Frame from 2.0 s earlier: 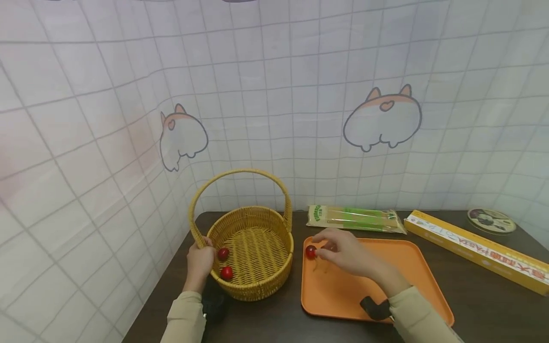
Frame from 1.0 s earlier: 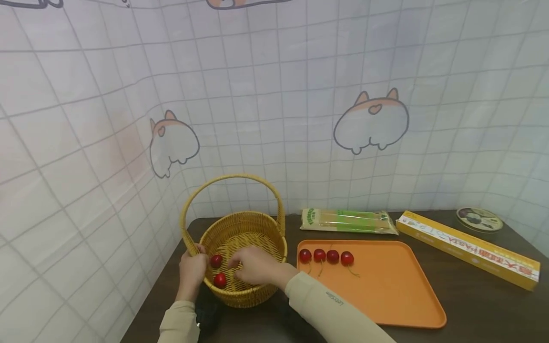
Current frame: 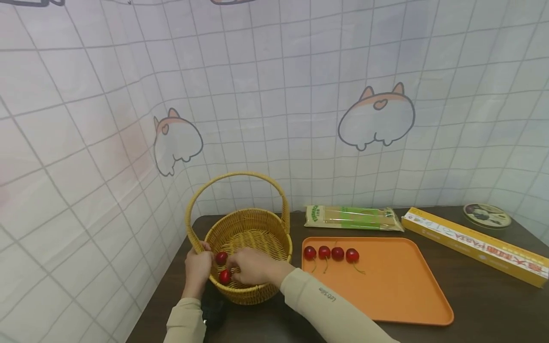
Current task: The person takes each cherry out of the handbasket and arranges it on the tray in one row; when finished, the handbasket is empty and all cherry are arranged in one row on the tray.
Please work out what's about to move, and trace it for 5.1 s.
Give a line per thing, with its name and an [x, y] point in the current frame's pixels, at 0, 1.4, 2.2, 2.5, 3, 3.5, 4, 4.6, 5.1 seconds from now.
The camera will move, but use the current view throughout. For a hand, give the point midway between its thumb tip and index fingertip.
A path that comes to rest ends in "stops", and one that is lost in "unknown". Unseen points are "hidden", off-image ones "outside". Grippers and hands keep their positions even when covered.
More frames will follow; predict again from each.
red cherry: [225, 277] [235, 280] [278, 248] [307, 245] [339, 251] [364, 245] [368, 253] stops
right hand: [233, 269] [233, 277] [272, 247] [301, 245] [333, 247] [356, 243] [361, 251] [359, 250] [359, 244]

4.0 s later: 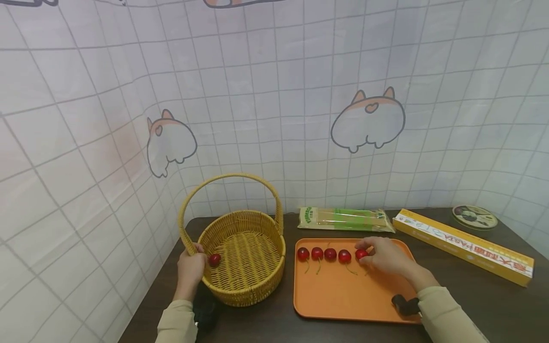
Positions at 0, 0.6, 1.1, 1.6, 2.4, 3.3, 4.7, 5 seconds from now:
red cherry: [214, 259] [214, 259] [214, 259] [214, 259] [214, 259] [214, 259] [216, 258] [219, 248]
right hand: [353, 252] [351, 252] [352, 246] [332, 240] [245, 240] [218, 247] [217, 264] [219, 253]

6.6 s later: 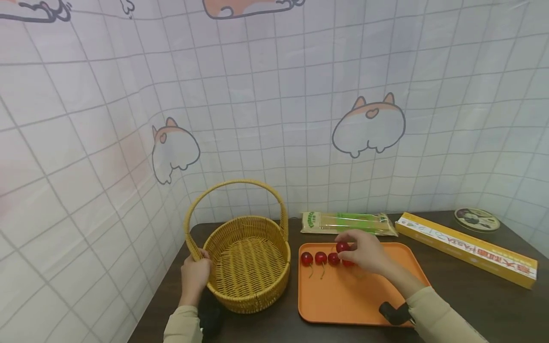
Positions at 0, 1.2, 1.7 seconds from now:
red cherry: [343, 247] [382, 258] [379, 259]
right hand: [334, 244] [373, 256] [371, 256]

